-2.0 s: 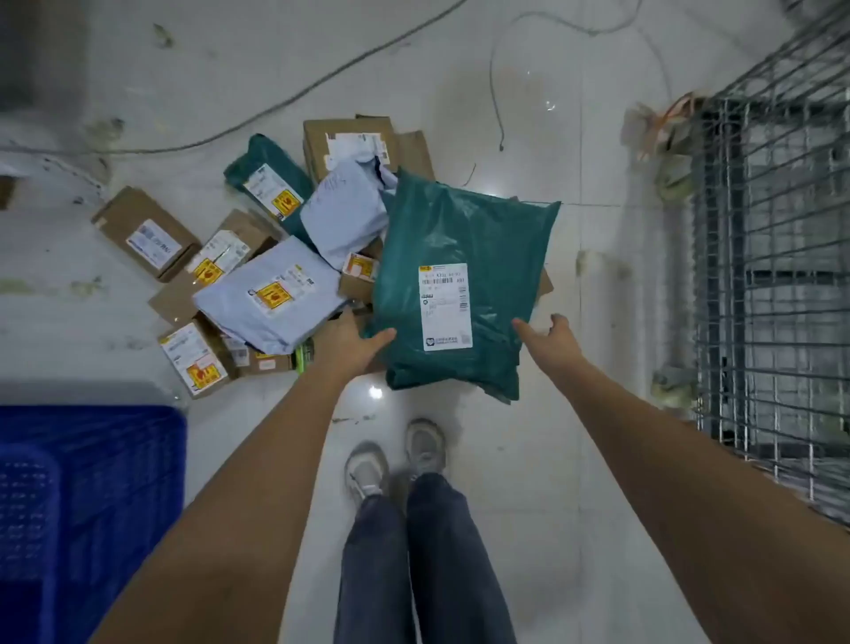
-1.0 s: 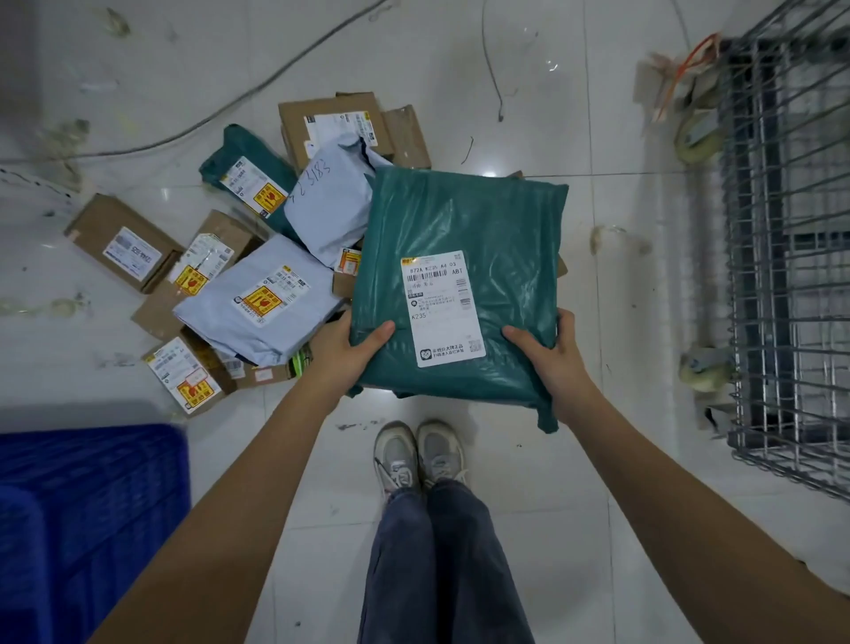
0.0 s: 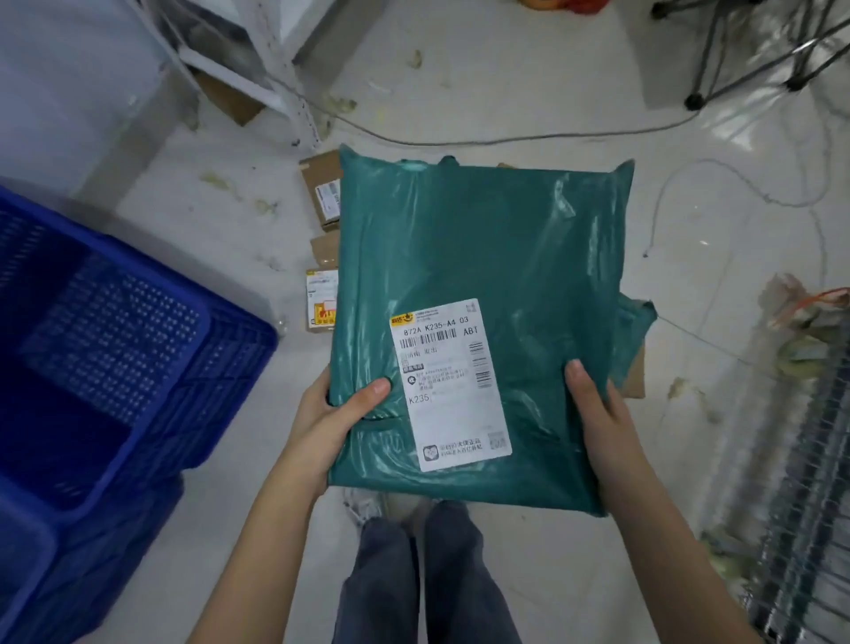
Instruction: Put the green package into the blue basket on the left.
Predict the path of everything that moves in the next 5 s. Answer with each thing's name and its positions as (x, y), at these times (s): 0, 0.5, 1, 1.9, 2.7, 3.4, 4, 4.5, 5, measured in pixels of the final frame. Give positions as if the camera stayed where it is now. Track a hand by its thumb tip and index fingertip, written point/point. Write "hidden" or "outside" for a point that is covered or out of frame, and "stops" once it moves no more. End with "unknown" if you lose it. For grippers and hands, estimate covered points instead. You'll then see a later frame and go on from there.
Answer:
large flat green mailer package: (478, 332) (86, 438) outside outside outside outside outside stops
left hand: (390, 388)/(381, 359) outside/(18, 517) outside outside outside outside outside outside outside
right hand: (576, 370)/(560, 344) (155, 444)/(178, 424) outside outside outside outside outside outside (115, 465)/(99, 472)

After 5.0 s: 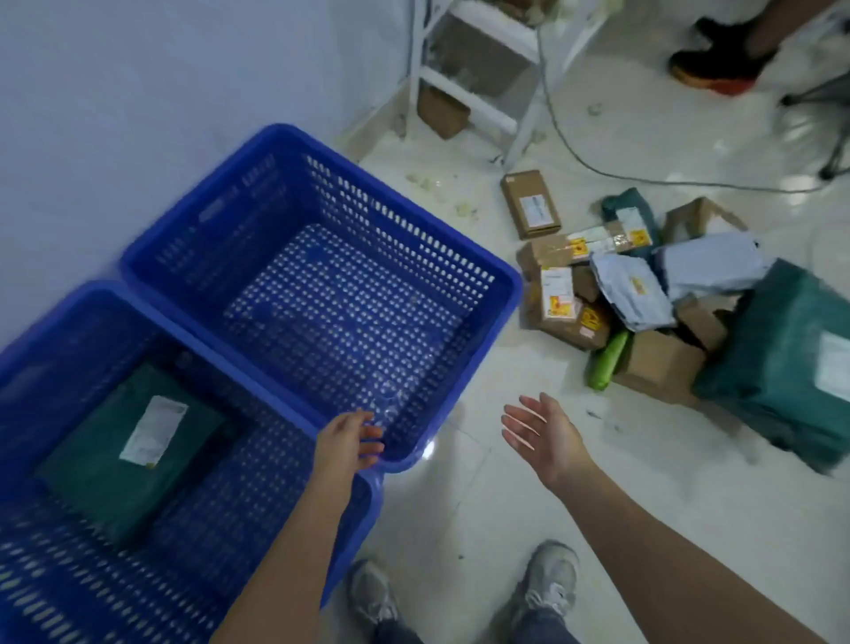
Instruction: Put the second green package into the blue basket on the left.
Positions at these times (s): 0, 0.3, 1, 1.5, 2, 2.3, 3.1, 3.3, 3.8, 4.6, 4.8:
thick glossy green mailer package: (790, 361) (790, 361) (790, 361) (790, 361) (797, 364) (800, 362) outside outside outside outside hidden
left hand: (364, 418)/(376, 421) (554, 399)/(559, 409) (780, 368)/(776, 381) (821, 342)/(798, 338) (814, 353)/(765, 346) (808, 347)/(767, 345) outside outside outside unknown
right hand: (537, 395)/(514, 401) (697, 413)/(668, 415) outside outside outside/(838, 384) outside/(839, 384) outside outside outside outside outside

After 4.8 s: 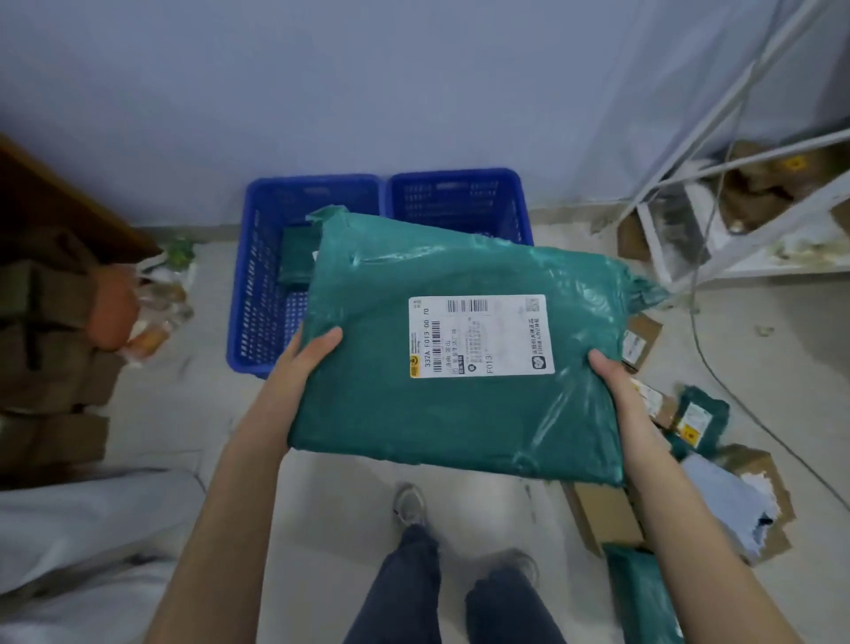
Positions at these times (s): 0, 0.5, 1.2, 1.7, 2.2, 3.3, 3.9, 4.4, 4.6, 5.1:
thick glossy green mailer package: (465, 345) (337, 236) (277, 206) (306, 236) (319, 254) (317, 239) (317, 243) (317, 243) (317, 243) hidden
left hand: (341, 330)/(345, 312) (222, 221)/(230, 231) (200, 211)/(206, 225) (259, 238)/(259, 245) (279, 260)/(278, 262) (297, 285)/(306, 259) (302, 278)/(298, 284) (380, 288)/(382, 280) (430, 325)/(428, 314) (558, 438)/(561, 423)
right hand: (587, 359)/(556, 360) (417, 218)/(401, 229) (318, 182)/(324, 201) (328, 255)/(356, 237) (339, 270)/(355, 250) (338, 278)/(325, 253) (338, 268)/(351, 253) (440, 308)/(462, 306) (492, 359)/(510, 361) (606, 524)/(615, 543)

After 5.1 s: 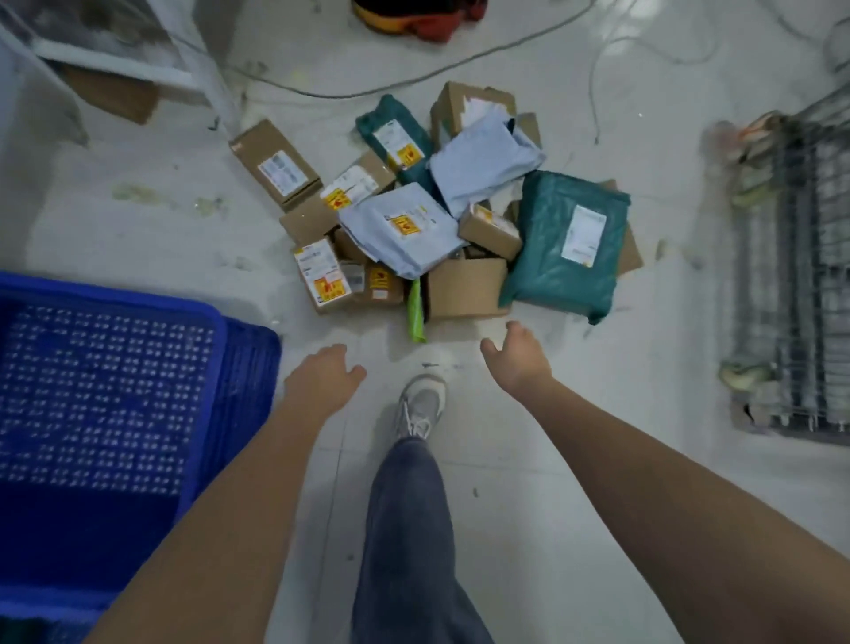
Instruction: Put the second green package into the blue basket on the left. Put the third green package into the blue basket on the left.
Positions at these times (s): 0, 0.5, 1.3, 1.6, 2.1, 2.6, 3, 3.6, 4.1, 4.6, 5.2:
boxy green mailer package: (568, 244) (568, 244) (568, 244) (564, 246) (573, 247) (599, 216) (584, 202) (539, 208) (389, 327) (135, 588) outside
left hand: (358, 364)/(340, 343) (488, 305)/(468, 302) (553, 268)/(535, 263) (552, 268)/(531, 263) (552, 254)/(532, 247) (587, 235)/(570, 225) (569, 180)/(525, 186) (491, 209)/(484, 212) (324, 419)/(322, 404) outside outside
right hand: (486, 339)/(509, 329) (597, 305)/(609, 311) (600, 266)/(608, 280) (592, 258)/(585, 267) (603, 261)/(599, 271) (613, 244)/(612, 249) (729, 217)/(698, 242) (647, 144)/(611, 167) (453, 240)/(437, 240) (80, 541)/(119, 485) outside

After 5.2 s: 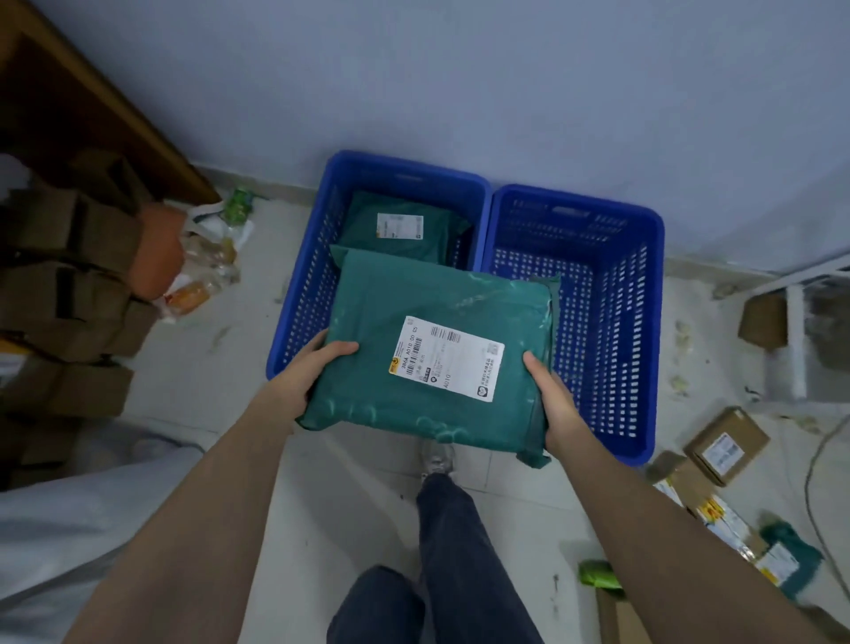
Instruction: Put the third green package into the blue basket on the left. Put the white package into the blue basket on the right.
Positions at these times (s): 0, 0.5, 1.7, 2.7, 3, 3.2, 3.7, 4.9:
boxy green mailer package: (436, 353) (392, 282) (391, 243) (385, 232) stops
left hand: (362, 347)/(354, 332) (322, 232)/(316, 239) (351, 250)/(348, 220) (365, 282)/(375, 246) (364, 294)/(363, 277) (403, 295)/(396, 297) (503, 444)/(487, 450) (694, 599)/(668, 581)
right hand: (517, 353)/(517, 359) (429, 272)/(454, 278) (404, 255)/(418, 232) (392, 271)/(401, 246) (403, 289)/(405, 309) (435, 309)/(449, 317) (566, 505)/(552, 515) outside

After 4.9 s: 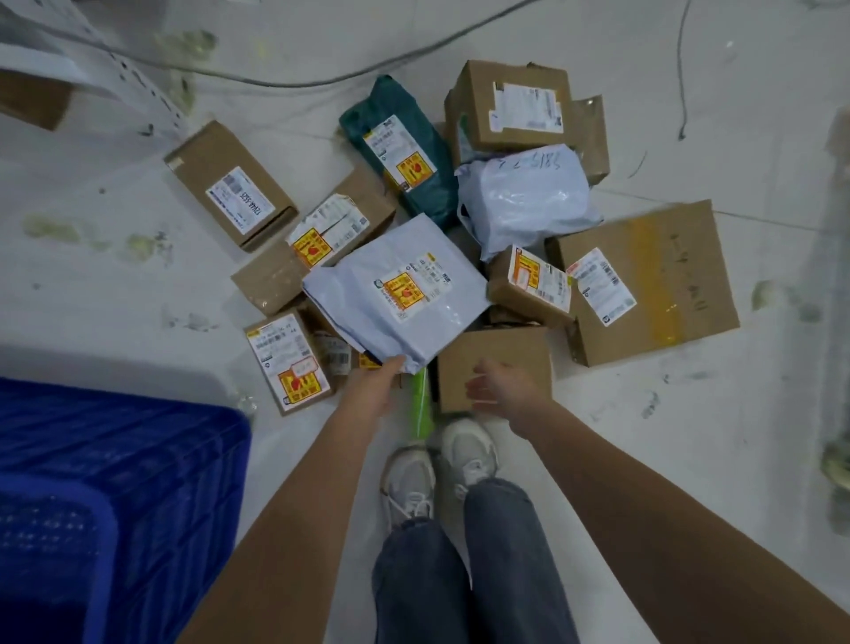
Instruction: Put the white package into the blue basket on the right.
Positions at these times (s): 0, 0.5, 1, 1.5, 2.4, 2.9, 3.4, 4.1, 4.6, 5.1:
white mailer package with fragile sticker: (401, 291) (403, 289) (406, 328) (365, 377) outside outside outside (41, 614) (129, 569) (130, 569)
left hand: (403, 353)/(392, 370) (415, 335)/(398, 333) (295, 310)/(287, 323) (292, 370)/(289, 361) outside outside outside outside (135, 631)/(130, 624) (139, 621)/(151, 633)
right hand: (480, 364)/(470, 373) (436, 317)/(426, 325) (457, 356)/(456, 347) (420, 370)/(413, 339) outside/(102, 534) outside outside (76, 613)/(88, 581) (169, 546)/(173, 524) (168, 534)/(181, 495)

